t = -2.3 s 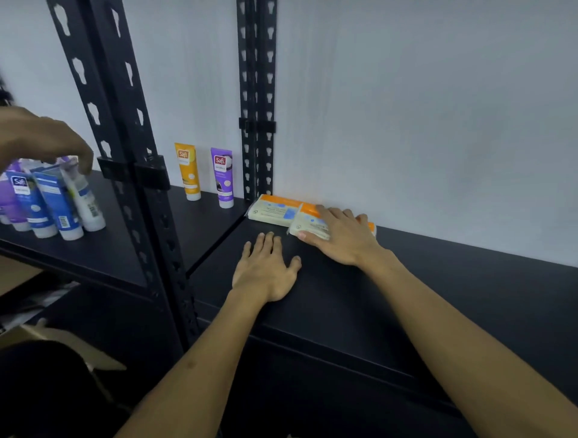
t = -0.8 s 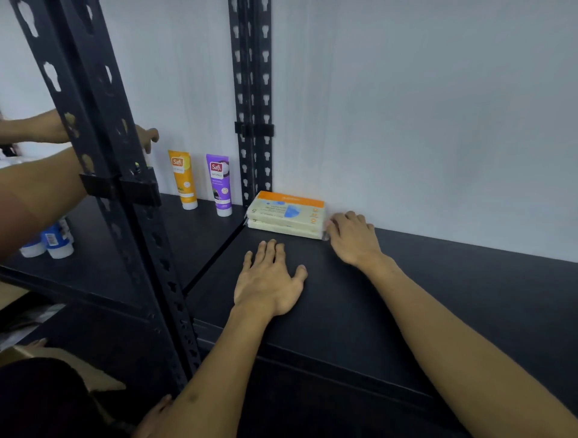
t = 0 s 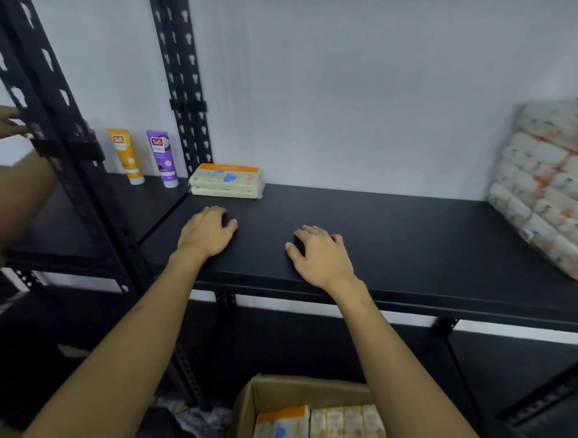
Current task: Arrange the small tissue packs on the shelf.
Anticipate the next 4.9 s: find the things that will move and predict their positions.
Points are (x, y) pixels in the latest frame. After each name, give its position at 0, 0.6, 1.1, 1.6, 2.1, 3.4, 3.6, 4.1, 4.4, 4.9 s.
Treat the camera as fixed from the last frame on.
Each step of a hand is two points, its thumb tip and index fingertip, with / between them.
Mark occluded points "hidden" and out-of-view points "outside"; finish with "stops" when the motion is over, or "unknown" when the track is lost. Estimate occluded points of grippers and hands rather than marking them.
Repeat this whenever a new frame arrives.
orange-striped facial tissue pack: (282, 424) (282, 424) (282, 424) (282, 424) (283, 430) (320, 423) (335, 390) (366, 261) (360, 256) (358, 256)
left hand: (235, 220)/(224, 212) (288, 341)/(267, 302) outside/(287, 425) outside outside (292, 407)/(282, 392) (304, 370)/(289, 344) (336, 241)/(316, 221) (334, 239)/(316, 229) (338, 225)/(314, 218)
right hand: (289, 242)/(297, 234) (301, 345)/(311, 306) outside outside outside (353, 429)/(350, 413) (377, 397)/(369, 384) (409, 262)/(422, 244) (401, 257)/(412, 240) (403, 241)/(402, 236)

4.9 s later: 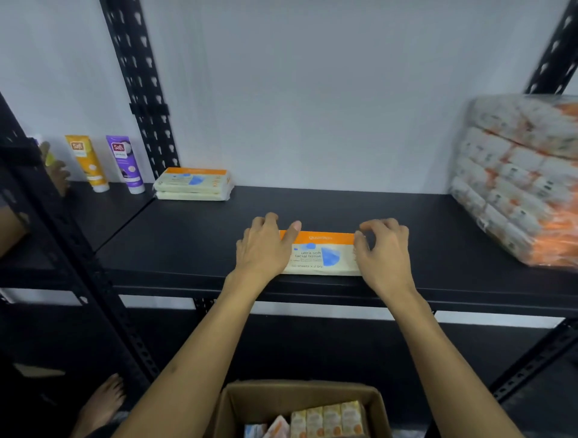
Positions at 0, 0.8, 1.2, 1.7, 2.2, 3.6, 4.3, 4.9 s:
orange-striped facial tissue pack: (321, 252) (320, 253) (310, 248) (312, 253) (315, 261) (245, 218) (194, 173) (189, 170)
left hand: (297, 222)/(277, 216) (292, 243)/(279, 223) (306, 240)/(303, 218) (298, 252)/(293, 227) (292, 258)/(284, 231) (184, 217)/(163, 206) stops
right hand: (361, 234)/(361, 230) (354, 246)/(358, 232) (316, 230)/(314, 216) (325, 252)/(325, 231) (339, 248)/(343, 227) (219, 224)/(232, 201) (167, 174)/(185, 161) (195, 168)/(207, 151)

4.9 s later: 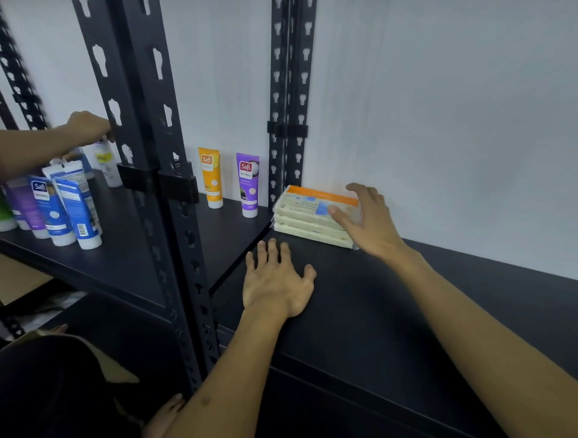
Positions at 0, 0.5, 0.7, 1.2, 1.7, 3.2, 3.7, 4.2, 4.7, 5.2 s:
left hand: (307, 262)/(282, 238) (308, 263)/(283, 239) (308, 263)/(283, 239) (308, 262)/(283, 238) (309, 263)/(283, 240) outside outside outside outside outside
right hand: (332, 208)/(346, 187) (341, 242)/(354, 208) (340, 242)/(353, 208) (337, 244)/(353, 209) (376, 273)/(387, 262) outside outside outside outside outside

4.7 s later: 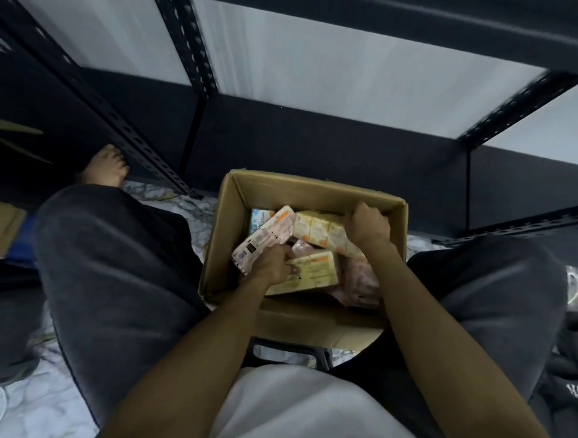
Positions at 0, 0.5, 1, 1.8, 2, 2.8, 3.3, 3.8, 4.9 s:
yellow pocket tissue multipack: (301, 274) (282, 236) (284, 214) outside outside outside outside outside outside
yellow pocket tissue multipack: (331, 235) (335, 242) (344, 244) outside outside outside outside outside outside
left hand: (300, 271)/(292, 257) (279, 240)/(268, 225) (274, 222)/(268, 197) unknown
right hand: (352, 211)/(356, 217) (330, 243)/(352, 232) (350, 252)/(369, 223) outside outside outside outside outside outside

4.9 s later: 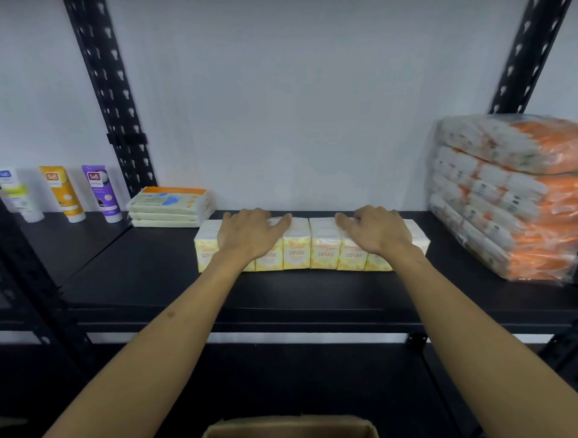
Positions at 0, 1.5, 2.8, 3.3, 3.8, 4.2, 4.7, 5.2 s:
yellow pocket tissue multipack: (253, 245) (252, 254) (253, 261) (271, 229) (252, 222) (238, 223) (252, 250) (248, 251)
yellow pocket tissue multipack: (369, 244) (374, 254) (376, 255) (377, 255) (377, 254) (377, 256) (378, 255) (357, 226)
left hand: (288, 213)/(269, 223) (289, 219)/(267, 232) (318, 281)/(303, 232) (314, 200)/(291, 171) (270, 165)/(267, 156) (246, 212)/(224, 159) (240, 253)/(196, 215) (234, 253)/(198, 227)
right hand: (341, 212)/(361, 234) (342, 217)/(369, 238) (356, 244)/(359, 236) (356, 243)/(360, 237) (355, 243)/(359, 238) (339, 255)/(360, 240) (334, 262)/(351, 233) (346, 195)/(354, 207)

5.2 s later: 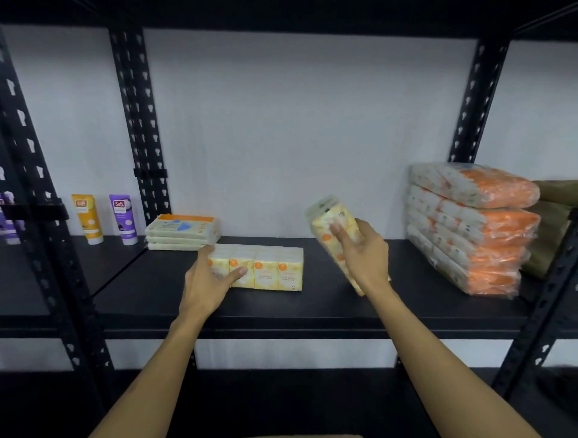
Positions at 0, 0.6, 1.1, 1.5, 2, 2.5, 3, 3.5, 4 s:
yellow pocket tissue multipack: (256, 267) (256, 268) (255, 267) (257, 267) (257, 265) (263, 247) (267, 234) stops
yellow pocket tissue multipack: (345, 246) (332, 246) (358, 267) (358, 273) (356, 268) (348, 249) (342, 235) stops
left hand: (245, 268)/(214, 247) (246, 268)/(215, 247) (246, 268)/(214, 248) (261, 277)/(236, 246) (293, 277)/(273, 245) (295, 255)/(278, 229) (296, 241)/(281, 219) (296, 240)/(280, 216) (296, 252)/(286, 224)
right hand: (337, 222)/(342, 231) (314, 219)/(331, 194) (391, 250)/(398, 256) (373, 257)/(396, 244) (328, 275)/(342, 249) (324, 252)/(335, 233) (321, 238)/(332, 222) (321, 237)/(334, 219) (319, 244)/(334, 223)

